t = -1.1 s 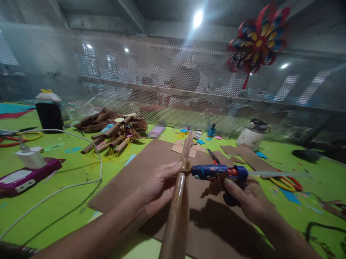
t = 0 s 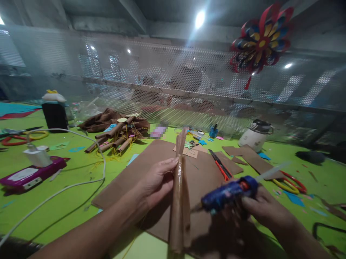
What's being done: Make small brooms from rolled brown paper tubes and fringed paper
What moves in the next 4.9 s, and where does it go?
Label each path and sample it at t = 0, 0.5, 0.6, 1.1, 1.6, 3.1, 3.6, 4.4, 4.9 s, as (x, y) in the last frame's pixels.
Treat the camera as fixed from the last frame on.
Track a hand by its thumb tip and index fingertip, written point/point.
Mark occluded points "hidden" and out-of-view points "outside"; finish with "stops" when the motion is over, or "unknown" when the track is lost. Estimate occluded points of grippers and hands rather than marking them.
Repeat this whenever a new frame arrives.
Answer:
small brown paper broom: (179, 189) (182, 187) (183, 188) (182, 182) (181, 179) (178, 170) (176, 169) stops
blue hot glue gun: (230, 194) (213, 180) (212, 180) (219, 184) stops
left hand: (181, 163)/(184, 163) (182, 162)/(183, 162) (183, 163)/(183, 163) (181, 161)/(180, 161) (178, 158)/(180, 158) (172, 151)/(176, 155) (170, 153)/(175, 156) (170, 152)/(177, 145) (170, 152)/(176, 158)
right hand: (237, 197)/(233, 207) (222, 187)/(214, 175) (219, 182)/(213, 174) (189, 185)/(180, 192) (187, 192)/(179, 204) (188, 194)/(185, 211) (187, 205)/(185, 218) (187, 207)/(184, 225) (186, 206)/(180, 221)

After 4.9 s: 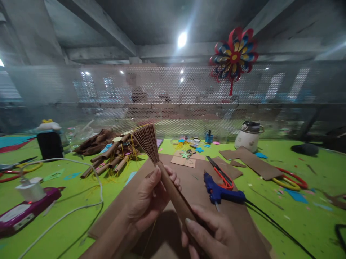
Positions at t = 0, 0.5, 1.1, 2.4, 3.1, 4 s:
small brown paper broom: (169, 186) (169, 185) (170, 184) (173, 177) (176, 171) (169, 170)
blue hot glue gun: (220, 193) (220, 193) (220, 193) (220, 193) (220, 193) (213, 189)
left hand: (162, 169)/(169, 173) (163, 170)/(171, 178) (162, 167)/(172, 183) (174, 172)/(174, 171) (185, 180)/(189, 177) (173, 170)/(176, 174)
right hand: (183, 223)/(181, 241) (182, 217)/(183, 239) (181, 219)/(180, 238) (181, 220)/(177, 217) (191, 206)/(185, 198) (230, 196)/(213, 182)

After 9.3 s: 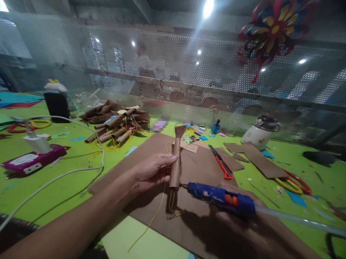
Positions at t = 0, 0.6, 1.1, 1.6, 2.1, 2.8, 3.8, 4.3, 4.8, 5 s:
small brown paper broom: (176, 160) (176, 159) (176, 158) (172, 149) (167, 142) (170, 140) (165, 145) (166, 146) stops
blue hot glue gun: hidden hidden (219, 176) (216, 177) (223, 183) stops
left hand: (179, 159)/(179, 161) (178, 159)/(178, 161) (180, 158)/(179, 163) (178, 153)/(179, 157) (176, 150)/(174, 152) (176, 152)/(183, 154) (172, 151)/(174, 156) unknown

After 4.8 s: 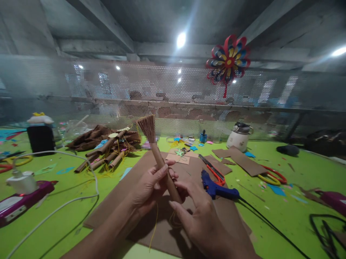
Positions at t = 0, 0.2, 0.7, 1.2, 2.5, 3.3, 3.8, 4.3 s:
small brown paper broom: (162, 165) (162, 165) (160, 166) (165, 165) (177, 165) (174, 179) (180, 192) (180, 192)
right hand: (177, 204)/(173, 189) (177, 204)/(173, 188) (174, 201)/(168, 184) (175, 202)/(168, 180) (180, 185)/(181, 188) (181, 189)/(182, 194) (198, 183)/(197, 185) (207, 166)/(213, 174)

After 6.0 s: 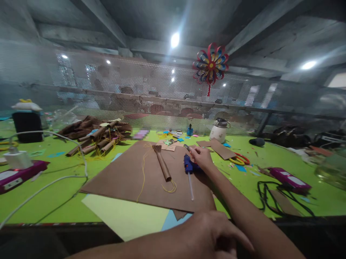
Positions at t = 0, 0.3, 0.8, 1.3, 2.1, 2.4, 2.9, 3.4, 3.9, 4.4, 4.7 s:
small brown paper broom: (162, 163) (162, 163) (162, 163) (162, 163) (160, 153) (152, 151) (148, 148) (147, 146) (149, 148) (148, 151) (146, 152)
right hand: (190, 148)/(191, 156) (189, 148)/(192, 157) (189, 150)/(192, 158) (189, 153)/(190, 156) (166, 164)/(170, 170) (160, 168)/(165, 170) (153, 166)/(158, 177) (155, 165)/(157, 177) (154, 167)/(154, 169) (154, 161)/(158, 175) (149, 169)/(153, 183)

